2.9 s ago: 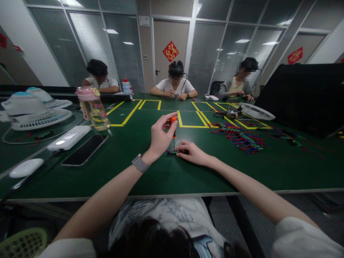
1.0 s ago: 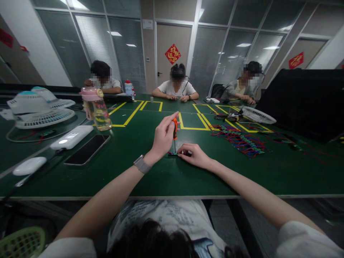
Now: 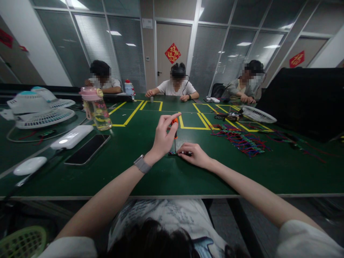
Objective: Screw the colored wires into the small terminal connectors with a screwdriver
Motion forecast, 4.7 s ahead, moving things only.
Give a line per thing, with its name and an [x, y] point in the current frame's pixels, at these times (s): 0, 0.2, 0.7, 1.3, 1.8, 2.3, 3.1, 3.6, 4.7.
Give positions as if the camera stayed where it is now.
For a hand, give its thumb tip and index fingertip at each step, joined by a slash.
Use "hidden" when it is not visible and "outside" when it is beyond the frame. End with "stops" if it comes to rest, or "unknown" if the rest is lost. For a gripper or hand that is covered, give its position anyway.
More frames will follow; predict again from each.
orange and black screwdriver: [175, 132] [175, 132] [171, 130] [158, 117] [168, 143] [171, 146] [172, 147] [167, 135] [153, 119]
terminal connector with colored wires: [174, 153] [174, 154] [173, 154] [173, 153] [175, 153] [176, 153] [176, 151] [183, 144] [182, 144]
left hand: [177, 123]/[182, 115] [176, 123]/[179, 114] [173, 121]/[173, 114] [159, 112]/[162, 105] [172, 155]/[171, 149] [174, 155]/[173, 153] [174, 156]/[173, 152] [178, 143]/[175, 134] [162, 117]/[164, 116]
right hand: [179, 155]/[177, 155] [179, 154]/[176, 156] [179, 154]/[176, 155] [179, 154]/[176, 155] [179, 155]/[176, 154] [178, 154]/[177, 156] [180, 152]/[180, 155] [187, 146]/[187, 149] [184, 146]/[187, 148]

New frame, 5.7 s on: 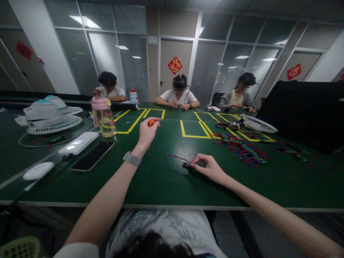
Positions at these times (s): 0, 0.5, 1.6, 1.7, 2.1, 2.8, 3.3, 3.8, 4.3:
terminal connector with colored wires: [186, 162] [273, 180] [277, 179] [277, 179] [276, 180] [272, 177] [270, 173] [266, 169] [263, 165]
right hand: [191, 165]/[194, 168] [277, 185]/[278, 184] [284, 187]/[286, 186] [284, 187]/[285, 185] [281, 187]/[283, 186] [282, 183]/[281, 181] [280, 179]/[276, 178] [273, 182]/[268, 170] [274, 183]/[264, 168]

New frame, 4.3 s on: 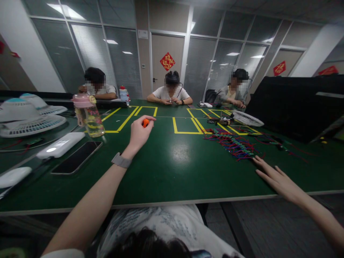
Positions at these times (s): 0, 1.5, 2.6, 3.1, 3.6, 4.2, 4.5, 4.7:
right hand: [259, 174]/[252, 160] [212, 121]/[212, 121] [205, 129]/[211, 130] [203, 129]/[207, 129] [203, 129]/[201, 130] [200, 130]/[197, 130] [194, 129]/[195, 130] [195, 130]/[195, 130]

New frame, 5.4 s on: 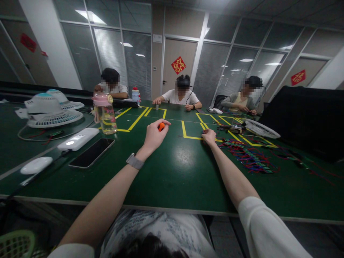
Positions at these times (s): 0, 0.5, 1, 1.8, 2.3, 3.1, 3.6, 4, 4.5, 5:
orange and black screwdriver: [161, 127] [161, 127] [162, 128] [164, 139] [171, 141] [172, 142] [176, 144] [180, 147] [177, 145] [175, 145]
terminal connector with colored wires: [203, 133] [200, 133] [187, 136] [170, 167] stops
left hand: [167, 126]/[171, 126] [167, 126]/[171, 126] [168, 127]/[172, 127] [166, 119]/[168, 128] [174, 123]/[173, 129] [176, 125]/[175, 131] [182, 130]/[183, 136] [189, 137]/[192, 137] [186, 138]/[195, 136] [184, 137]/[191, 133]
right hand: [204, 136]/[203, 132] [202, 135]/[202, 132] [190, 138]/[189, 134] [175, 170]/[172, 162] [176, 171]/[169, 164] [175, 170]/[169, 164] [175, 170]/[170, 165] [175, 170]/[173, 169] stops

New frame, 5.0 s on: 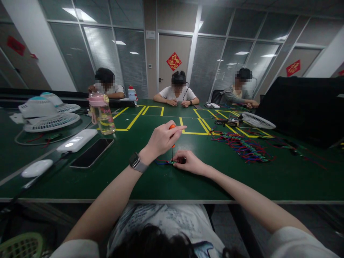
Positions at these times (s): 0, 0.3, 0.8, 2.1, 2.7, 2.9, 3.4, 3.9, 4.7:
left hand: [181, 131]/[188, 127] [179, 130]/[186, 125] [176, 131]/[180, 136] [179, 127]/[184, 127] [178, 126]/[185, 124] [179, 126]/[186, 123] [185, 130]/[185, 126] [184, 128]/[187, 124] [186, 132]/[189, 128]

